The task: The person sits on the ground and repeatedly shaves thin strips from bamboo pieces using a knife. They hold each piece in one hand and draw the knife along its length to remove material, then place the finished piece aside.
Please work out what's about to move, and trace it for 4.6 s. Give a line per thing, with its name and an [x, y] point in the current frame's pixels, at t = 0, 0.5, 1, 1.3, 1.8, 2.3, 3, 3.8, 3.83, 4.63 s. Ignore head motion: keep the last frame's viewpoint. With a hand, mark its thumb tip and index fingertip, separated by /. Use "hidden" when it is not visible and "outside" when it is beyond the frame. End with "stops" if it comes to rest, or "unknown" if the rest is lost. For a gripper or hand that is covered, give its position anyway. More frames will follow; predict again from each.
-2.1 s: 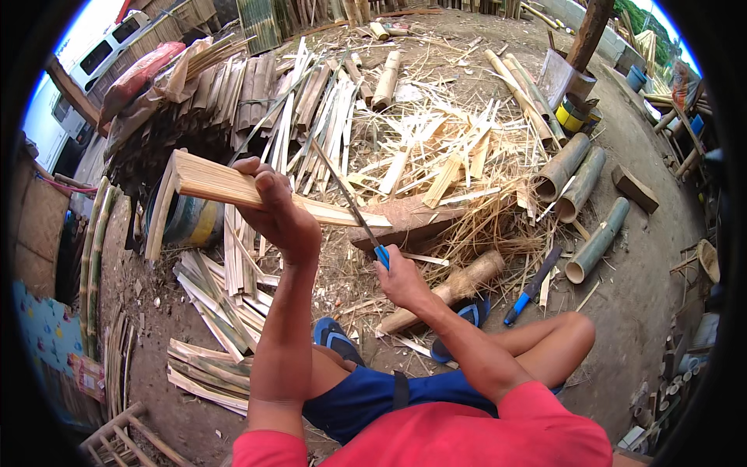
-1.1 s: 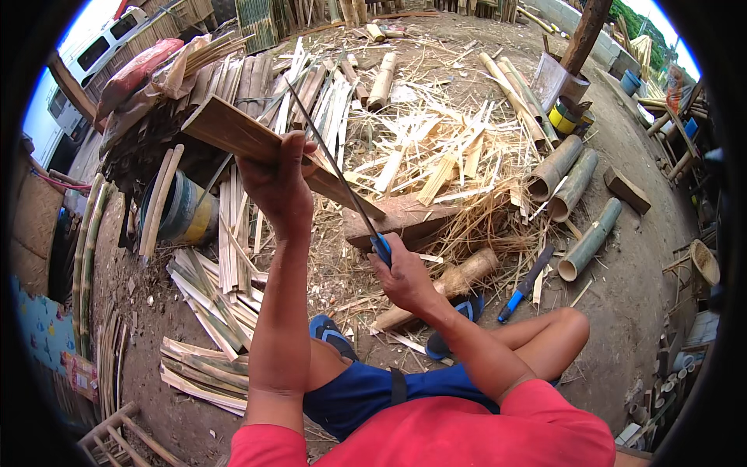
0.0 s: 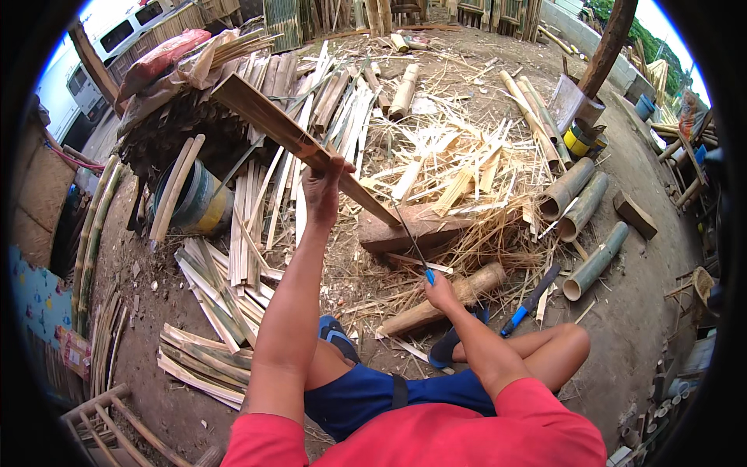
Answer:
blue-handled machete: [413, 243] [360, 245] [296, 297] [301, 291] [352, 272] [372, 241] [432, 241] [385, 212] [385, 210] [377, 199]
green-backed bamboo slat: [309, 152] [196, 180] [203, 355] [218, 357] [218, 357] [218, 357] hidden hidden hidden hidden
pale bamboo slat: [279, 196] [279, 196] [279, 196] [279, 196] [269, 241] [239, 171] [340, 163] [311, 130] [308, 128] [340, 169]
left hand: [340, 166]/[341, 168] [261, 231]/[249, 235] [242, 361]/[233, 376] [250, 345]/[237, 344] [317, 299]/[306, 294] [306, 262]/[287, 243] [330, 101]/[311, 78] [351, 126]/[335, 109] [349, 126]/[334, 110] [303, 97]/[296, 86]
right hand: [423, 279]/[429, 277] [386, 287]/[395, 284] [334, 315]/[339, 306] [339, 311]/[347, 303] [380, 303]/[388, 301] [395, 294]/[401, 296] [444, 291]/[447, 278] [405, 251]/[416, 240] [405, 253]/[414, 240] [403, 243]/[412, 238]

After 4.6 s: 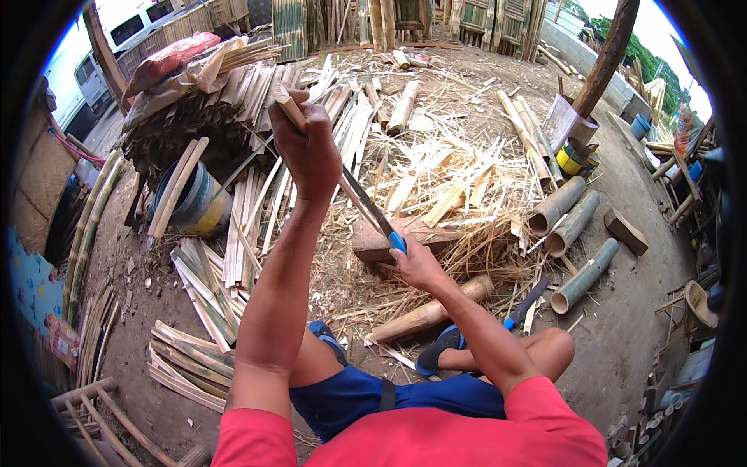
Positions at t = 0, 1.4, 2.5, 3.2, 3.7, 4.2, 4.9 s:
blue-handled machete: [371, 208] [408, 248] [400, 252] [401, 233] [406, 242] [404, 247] [386, 228]
pale bamboo slat: [338, 177] [303, 189] [334, 194] [319, 186] [311, 180] [324, 176] [310, 172]
left hand: [311, 108]/[305, 97] [268, 142]/[247, 121] [285, 162]/[304, 160] [281, 144]/[297, 144] [252, 155]/[269, 123] [305, 156]/[302, 137] [294, 143]/[286, 143]
right hand: [394, 250]/[403, 246] [426, 281]/[432, 278] [407, 276]/[410, 287] [410, 264]/[412, 280] [412, 268]/[414, 284] [411, 274]/[412, 297] [391, 262]/[394, 273]

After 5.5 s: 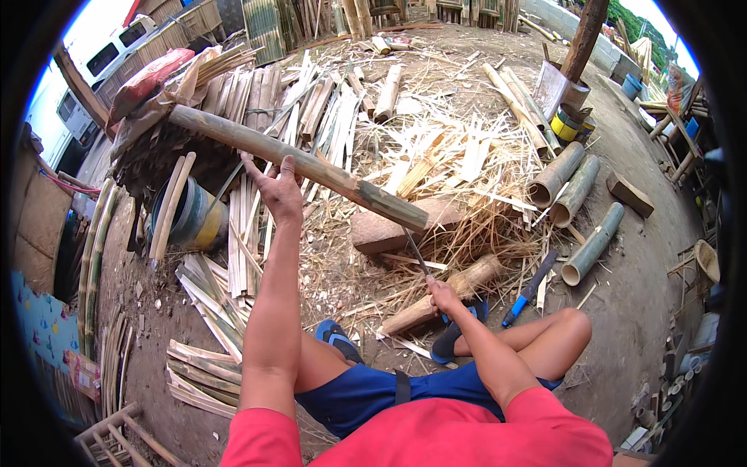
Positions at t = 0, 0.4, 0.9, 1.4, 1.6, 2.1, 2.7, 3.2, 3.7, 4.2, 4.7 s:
blue-handled machete: [417, 253] [417, 245] [339, 197] [373, 213] [352, 207] [361, 221] [349, 208] [367, 216] [339, 213] [403, 238] [384, 218]
pale bamboo slat: [301, 165] [304, 148] [308, 187] [301, 193] [293, 197] [287, 197] [304, 186] [306, 189] [312, 193] [300, 196] [309, 169]
left hand: [290, 158]/[247, 156] [346, 177]/[340, 167] [284, 152]/[280, 143] [271, 163]/[271, 156] [248, 163]/[248, 157] [246, 168]/[244, 162] [264, 158]/[289, 159] [259, 174]/[297, 174] [300, 169]/[290, 157] [283, 188]/[286, 159] [312, 161]/[303, 154]
right hand: [429, 278]/[428, 293] [422, 290]/[428, 286] [374, 262]/[379, 240] [388, 255]/[396, 248] [374, 259]/[381, 252] [389, 273]/[396, 265] [387, 271]/[394, 257] [399, 280]/[406, 268] [379, 278]/[383, 258] [417, 269]/[424, 264] [401, 270]/[406, 265]

